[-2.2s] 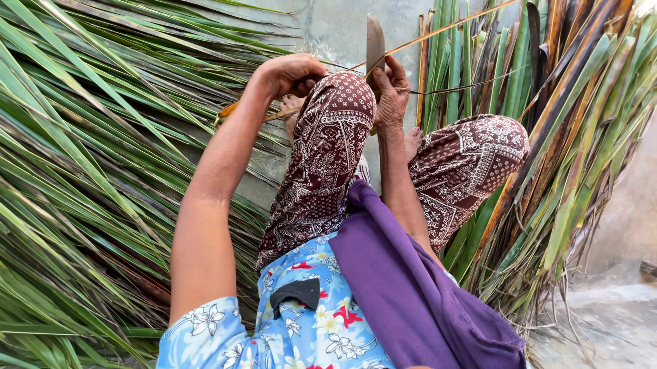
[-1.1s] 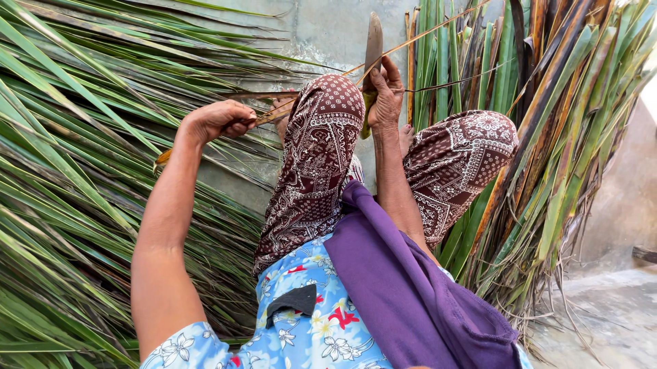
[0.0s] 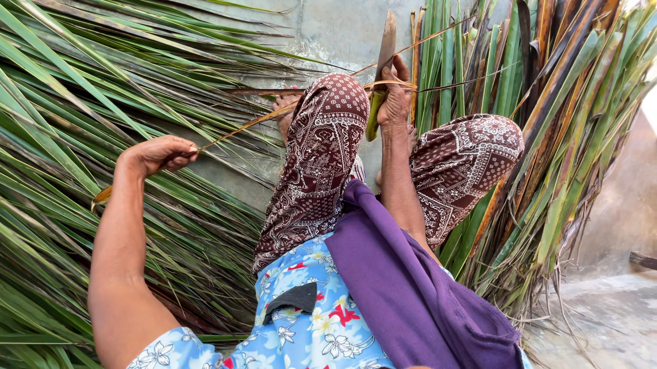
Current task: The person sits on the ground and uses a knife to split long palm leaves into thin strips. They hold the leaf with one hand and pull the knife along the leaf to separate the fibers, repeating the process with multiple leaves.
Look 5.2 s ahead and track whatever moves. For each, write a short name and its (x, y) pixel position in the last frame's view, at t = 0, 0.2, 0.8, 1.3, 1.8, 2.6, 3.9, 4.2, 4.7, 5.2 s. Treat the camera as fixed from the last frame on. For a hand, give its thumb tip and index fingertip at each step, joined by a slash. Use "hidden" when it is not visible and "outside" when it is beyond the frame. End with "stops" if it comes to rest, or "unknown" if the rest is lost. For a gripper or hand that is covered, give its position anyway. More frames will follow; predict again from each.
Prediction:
knife with yellow-green handle: (383, 70) (388, 70) (403, 69) (342, 68) (347, 62) (346, 65) (363, 66) (369, 72) (373, 75) (379, 75)
thin palm leaf rib with orange end: (275, 115) (262, 121) (189, 154) (287, 62) (384, 49) (368, 61) (351, 76) (307, 93) (273, 112) (224, 139)
left hand: (197, 151)/(194, 162) (183, 164)/(180, 174) (136, 198)/(137, 208) (282, 72)/(283, 81) (336, 62)/(343, 70) (327, 75)/(317, 85) (304, 90)/(297, 98) (261, 110)/(257, 120) (204, 140)/(205, 149) (150, 179)/(156, 184)
right hand: (382, 70)/(394, 56) (387, 69)/(397, 53) (405, 61)/(416, 49) (341, 85)/(346, 53) (346, 80)/(352, 54) (351, 83)/(355, 63) (364, 76)/(369, 65) (369, 78)/(376, 69) (373, 76)/(380, 66) (379, 73)/(385, 64)

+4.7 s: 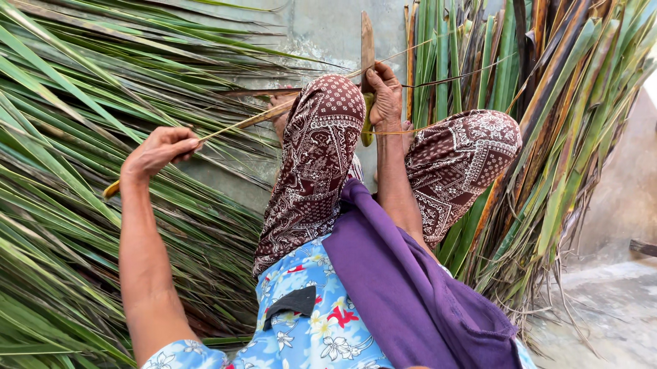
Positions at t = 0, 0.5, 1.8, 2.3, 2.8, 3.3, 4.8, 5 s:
knife with yellow-green handle: (368, 72) (373, 72) (368, 58) (384, 45) (399, 51) (366, 52) (386, 63) (408, 58)
thin palm leaf rib with orange end: (267, 113) (218, 142) (71, 35) (282, 34) (262, 38) (279, 75) (260, 105) (259, 107)
left hand: (198, 143)/(200, 153) (145, 184)/(152, 189) outside (343, 38)/(336, 30) (327, 37)/(331, 30) (345, 39)/(347, 42) (272, 97)/(274, 101) (271, 100)/(274, 103)
right hand: (367, 73)/(375, 63) (374, 69)/(380, 61) (368, 68)/(364, 62) (386, 40)/(380, 14) (407, 35)/(406, 12) (366, 53)/(375, 26) (391, 53)/(399, 43) (411, 54)/(423, 48)

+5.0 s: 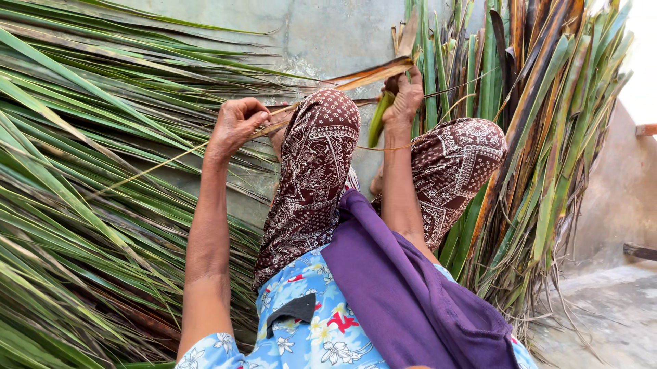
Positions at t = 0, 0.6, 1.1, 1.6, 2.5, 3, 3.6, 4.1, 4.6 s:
knife with yellow-green handle: (396, 74) (392, 80) (397, 77) (374, 73) (407, 70) (335, 62) (335, 68) (356, 66) (340, 67)
thin palm leaf rib with orange end: (257, 123) (259, 120) (254, 122) (243, 136) (245, 122) (302, 78) (318, 85) (299, 94) (325, 80)
left hand: (268, 116)/(271, 118) (269, 114)/(273, 113) (272, 115)/(275, 115) (273, 127)/(274, 128) (265, 109)/(268, 114) (322, 65)/(323, 72) (341, 68)/(344, 76) (324, 81)/(323, 88) (345, 70)/(355, 63)
right hand: (399, 70)/(409, 64) (399, 71)/(414, 69) (401, 69)/(410, 67) (379, 65)/(387, 60) (410, 53)/(408, 64) (367, 148)/(377, 139) (337, 84)/(341, 63) (354, 79)/(361, 60) (342, 80)/(348, 64)

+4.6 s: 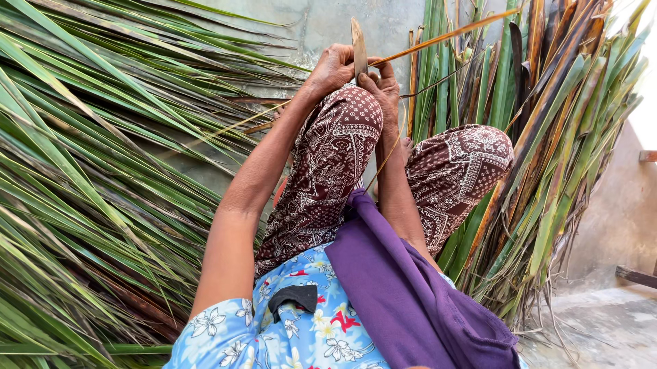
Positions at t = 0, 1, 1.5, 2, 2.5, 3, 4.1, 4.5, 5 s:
knife with yellow-green handle: (360, 62) (355, 69) (376, 68) (391, 78) (385, 79) (387, 73) (375, 62) (364, 64) (392, 66)
thin palm leaf rib with orange end: (344, 74) (325, 83) (305, 89) (263, 112) (245, 127) (247, 123) (340, 70) (350, 70) (325, 76)
left hand: (366, 65)/(377, 59) (348, 74)/(343, 83) (333, 81)/(327, 89) (291, 106)/(283, 114) (273, 116)/(268, 126) (278, 105)/(272, 114) (347, 71)/(350, 79) (354, 72)/(352, 82) (333, 76)/(333, 86)
right hand: (361, 75)/(369, 59) (360, 86)/(369, 57) (377, 82)/(389, 59) (391, 80)/(405, 62) (384, 81)/(398, 62) (386, 80)/(393, 67) (372, 74)/(383, 51) (365, 79)/(370, 60) (390, 71)/(400, 54)

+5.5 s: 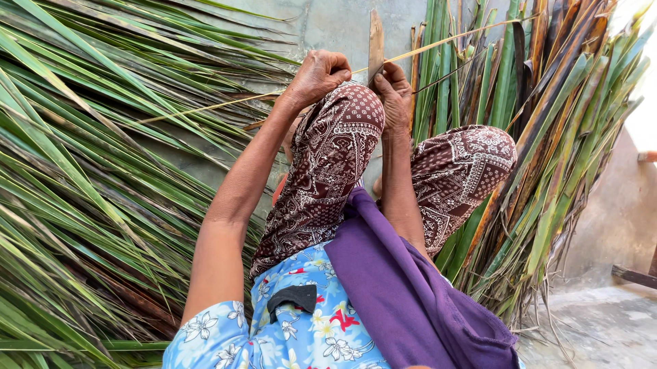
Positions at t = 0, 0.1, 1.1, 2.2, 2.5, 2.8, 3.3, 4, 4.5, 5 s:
knife with yellow-green handle: (376, 64) (376, 66) (406, 71) (389, 73) (397, 144) (387, 127) (429, 119) (525, 212) (548, 214) (573, 216)
thin palm leaf rib with orange end: (339, 75) (335, 78) (274, 109) (256, 117) (234, 113) (288, 46) (386, 9) outside outside outside
long brown and orange palm leaf: (535, 125) (535, 125) (535, 125) (535, 125) (535, 125) (535, 125) (535, 125) (535, 125) (550, 129) (607, 139)
left hand: (346, 75)/(346, 81) (345, 76)/(345, 82) (285, 101)/(293, 106) (305, 103)/(306, 105) (271, 108)/(275, 111) (298, 45)/(299, 50) (367, 4)/(378, 6) (335, 27)/(343, 30) (328, 63)/(326, 46) (300, 80)/(294, 77)
right hand: (375, 77)/(383, 62) (376, 78)/(384, 64) (404, 71)/(414, 60) (390, 79)/(402, 68) (382, 108)/(379, 106) (379, 119)/(389, 117) (426, 110)/(428, 102) (545, 188)/(541, 182) (517, 184)/(515, 184) (572, 205)/(574, 201)

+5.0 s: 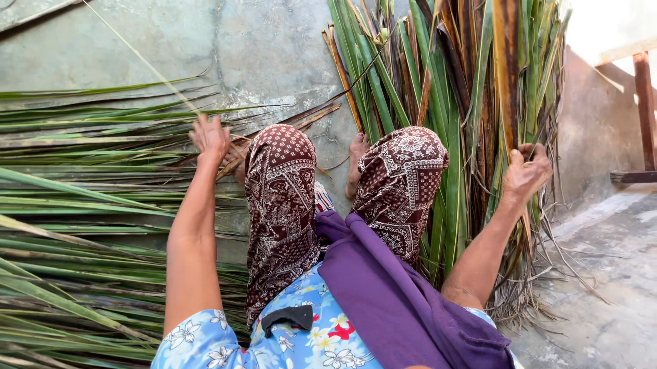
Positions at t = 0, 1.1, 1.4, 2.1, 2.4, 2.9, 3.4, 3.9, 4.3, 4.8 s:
knife with yellow-green handle: (526, 164) (534, 120) (505, 148) (335, 81) (328, 77) (341, 80) (342, 81) (359, 79) (363, 61) (321, 120)
thin palm leaf rib with orange end: (154, 70) (170, 116) stops
long brown and orange palm leaf: (508, 97) (118, 268) outside (223, 170) (221, 171) (219, 172) (214, 179) (239, 166) (258, 135) (253, 115)
right hand: (521, 154)/(521, 150) (526, 92)/(523, 85) (480, 124)/(473, 115) (309, 75)/(316, 80) (300, 82)/(304, 85) (319, 75)/(321, 77) (324, 77)/(326, 72) (343, 72)/(346, 64) (350, 50)/(352, 42) (314, 88)/(309, 79)

